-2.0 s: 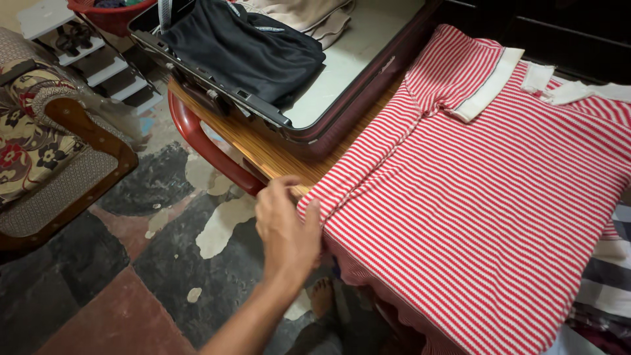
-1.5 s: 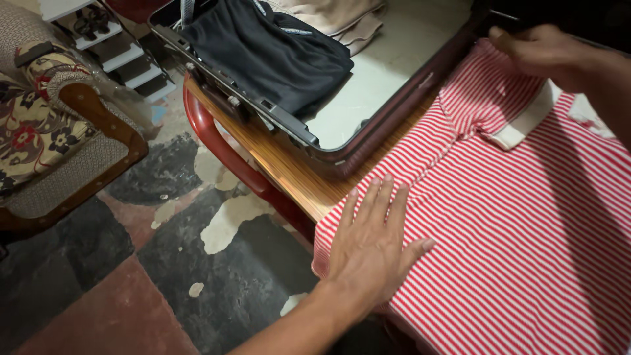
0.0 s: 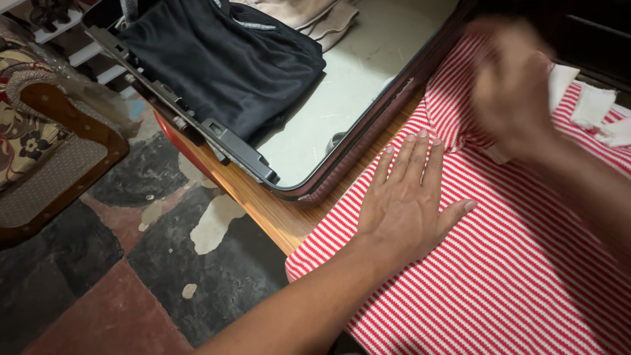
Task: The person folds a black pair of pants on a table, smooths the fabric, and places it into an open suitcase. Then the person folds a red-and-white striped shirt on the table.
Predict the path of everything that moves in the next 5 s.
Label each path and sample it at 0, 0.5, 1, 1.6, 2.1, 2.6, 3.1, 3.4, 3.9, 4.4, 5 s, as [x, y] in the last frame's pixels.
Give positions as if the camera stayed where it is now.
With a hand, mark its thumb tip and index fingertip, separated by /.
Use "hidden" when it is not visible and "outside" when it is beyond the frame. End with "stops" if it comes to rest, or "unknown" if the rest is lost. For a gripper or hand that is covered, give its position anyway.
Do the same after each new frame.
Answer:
red-and-white striped shirt: [483, 242] [492, 233] [508, 223] [508, 222] [518, 250] [492, 290] [506, 305] [508, 314] [507, 297] [520, 325] [515, 296]
left hand: [471, 203]/[433, 141] [473, 198]/[435, 138] [473, 197]/[437, 136] [472, 198]/[436, 137] [450, 229]/[420, 162] [370, 327]/[332, 262] [371, 328]/[343, 270] outside/[320, 333] outside outside outside
right hand: [486, 62]/[475, 43] [469, 56]/[489, 34] [444, 115]/[460, 95] [457, 89]/[462, 62] [459, 172]/[462, 130] [457, 179]/[462, 133] [555, 263]/[619, 225] outside outside outside [607, 350]/[564, 351]

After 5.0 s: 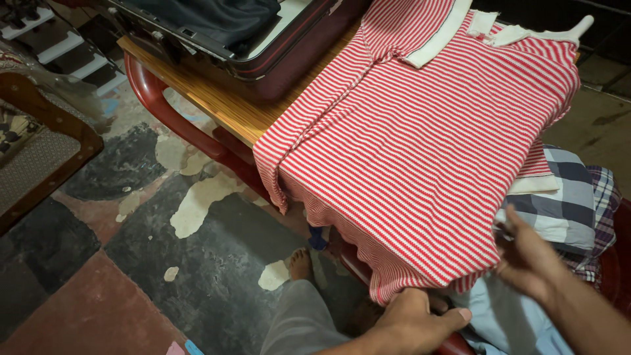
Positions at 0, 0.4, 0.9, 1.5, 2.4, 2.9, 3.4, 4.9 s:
red-and-white striped shirt: [422, 146] [415, 143] [420, 142] [423, 144] [394, 153] [403, 133] [431, 129] [406, 150]
left hand: [467, 318]/[439, 308] [445, 282]/[428, 273] [444, 279]/[430, 262] [444, 297]/[422, 283] [403, 316]/[385, 291] [446, 196]/[408, 221] [579, 75]/[603, 22] [593, 53]/[596, 29]
right hand: [510, 209]/[484, 224] [517, 168]/[496, 193] [548, 165]/[534, 169] [550, 80]/[565, 63] [468, 127]/[490, 80] [511, 136]/[533, 116] [520, 152]/[558, 143] [502, 229]/[508, 237]

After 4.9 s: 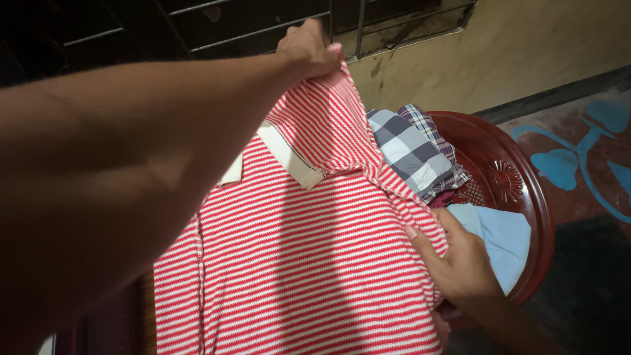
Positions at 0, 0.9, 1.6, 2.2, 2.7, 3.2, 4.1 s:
red-and-white striped shirt: [296, 251] [296, 253] [288, 241] [278, 256] [275, 258] [277, 292] [280, 261]
left hand: [336, 54]/[321, 36] [336, 58]/[321, 47] [401, 226]/[378, 193] [389, 240]/[373, 221] [357, 255]/[360, 257] outside/[384, 350] outside
right hand: [412, 230]/[420, 227] [426, 279]/[437, 255] [438, 326]/[430, 288] outside/[427, 308] outside outside outside/[417, 338]

